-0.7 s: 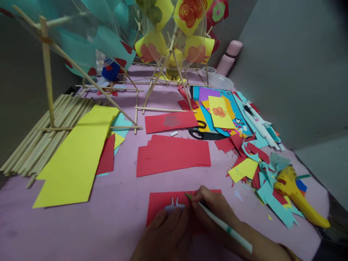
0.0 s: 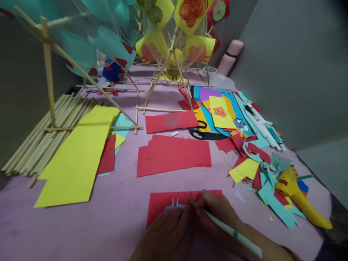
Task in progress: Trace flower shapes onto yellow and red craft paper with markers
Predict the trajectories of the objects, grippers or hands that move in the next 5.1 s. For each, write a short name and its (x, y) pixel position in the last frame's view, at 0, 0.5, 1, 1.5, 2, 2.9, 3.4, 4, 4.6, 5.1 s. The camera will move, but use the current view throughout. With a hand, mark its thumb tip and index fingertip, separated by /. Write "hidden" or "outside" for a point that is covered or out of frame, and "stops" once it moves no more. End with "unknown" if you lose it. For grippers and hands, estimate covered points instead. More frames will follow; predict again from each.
white marker with green tip: (226, 228) (224, 225) (220, 222) (225, 219) (220, 222) (221, 228) (236, 216) (228, 223) (226, 222) (229, 226)
right hand: (199, 211)/(201, 215) (197, 206)/(200, 212) (196, 203)/(197, 209) (197, 202)/(199, 208) (195, 204)/(197, 210) (195, 210)/(196, 216) (203, 198)/(207, 205) (201, 203)/(205, 209) (201, 203)/(203, 209) (202, 207)/(205, 214)

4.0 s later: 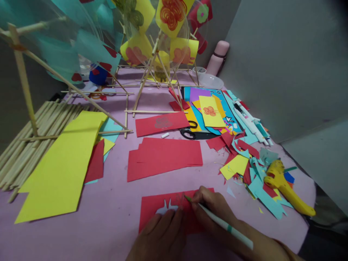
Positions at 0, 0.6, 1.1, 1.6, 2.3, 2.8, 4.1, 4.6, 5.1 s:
white marker with green tip: (219, 221) (217, 220) (220, 224) (221, 225) (229, 223) (222, 228) (226, 222) (229, 222) (235, 223)
left hand: (180, 238)/(185, 227) (182, 239)/(186, 225) (180, 239)/(186, 225) (181, 238)/(187, 222) (183, 235)/(185, 227) (183, 235)/(183, 230) (190, 234)/(189, 217) (187, 233)/(189, 218) (175, 228)/(184, 216)
right hand: (193, 204)/(197, 209) (193, 203)/(196, 209) (195, 208)/(197, 214) (195, 209)/(197, 216) (201, 206)/(203, 213) (195, 210)/(197, 216) (200, 207)/(204, 215) (203, 210)/(207, 216) (205, 209)/(212, 215)

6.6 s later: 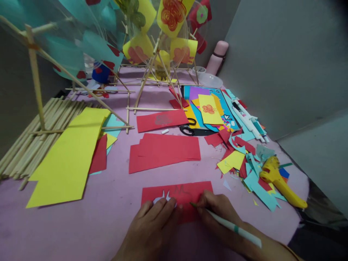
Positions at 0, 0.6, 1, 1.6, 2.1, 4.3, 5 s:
white marker with green tip: (227, 224) (227, 219) (226, 218) (230, 213) (234, 242) (200, 229) (198, 230)
white butterfly paper template: (165, 200) (165, 200) (164, 199) (169, 201) (143, 196) (136, 201) (136, 201)
left hand: (171, 222)/(180, 211) (172, 220)/(180, 211) (169, 220)/(180, 210) (170, 216)/(177, 203) (145, 210)/(149, 191) unknown
right hand: (201, 209)/(204, 215) (201, 204)/(204, 210) (200, 201)/(203, 209) (203, 201)/(208, 207) (200, 219)/(207, 228) (185, 205)/(180, 209) (183, 205)/(178, 208)

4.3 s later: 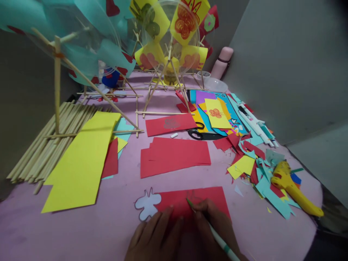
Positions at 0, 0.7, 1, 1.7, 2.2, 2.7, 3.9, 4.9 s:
white marker with green tip: (216, 236) (214, 237) (213, 237) (211, 238) (211, 240) (213, 243) (224, 242) (219, 245)
right hand: (198, 210)/(193, 214) (197, 210)/(190, 213) (196, 212)/(189, 213) (195, 214)/(188, 217) (194, 217)/(186, 220) (194, 220)/(186, 223) (200, 221)/(196, 228) (195, 217)/(192, 229)

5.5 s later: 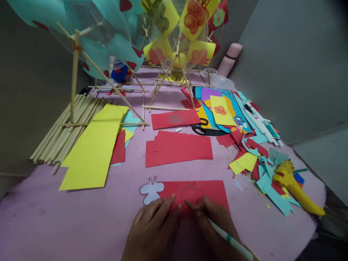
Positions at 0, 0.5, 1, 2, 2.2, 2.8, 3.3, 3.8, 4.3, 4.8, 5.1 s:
white marker with green tip: (219, 231) (222, 230) (227, 229) (222, 232) (222, 233) (223, 235) (224, 234) (238, 233) (224, 249) stops
left hand: (171, 221)/(179, 207) (171, 221)/(179, 207) (171, 220)/(179, 207) (171, 220)/(178, 206) (171, 221)/(177, 208) (170, 220)/(178, 207) (171, 220)/(178, 207) (168, 222)/(180, 211) (167, 225)/(180, 214) stops
right hand: (196, 207)/(193, 216) (200, 208)/(198, 216) (202, 209)/(201, 216) (198, 209)/(196, 219) (198, 210)/(197, 221) (200, 214)/(197, 223) (200, 216)/(200, 227) (210, 213)/(209, 222) (198, 219)/(195, 231) (200, 222)/(195, 231) (203, 221)/(198, 231)

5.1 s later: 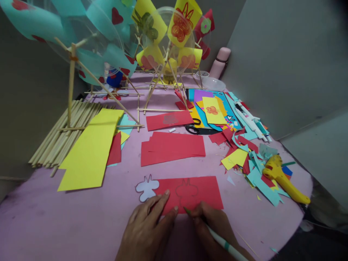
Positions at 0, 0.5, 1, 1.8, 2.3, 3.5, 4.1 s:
white marker with green tip: (217, 237) (220, 236) (228, 228) (222, 232) (224, 234) (230, 231) (231, 228)
right hand: (196, 215)/(192, 225) (198, 213)/(196, 223) (204, 208)/(202, 216) (200, 212)/(196, 218) (202, 212)/(198, 221) (207, 211)/(208, 219) (209, 208)/(209, 217)

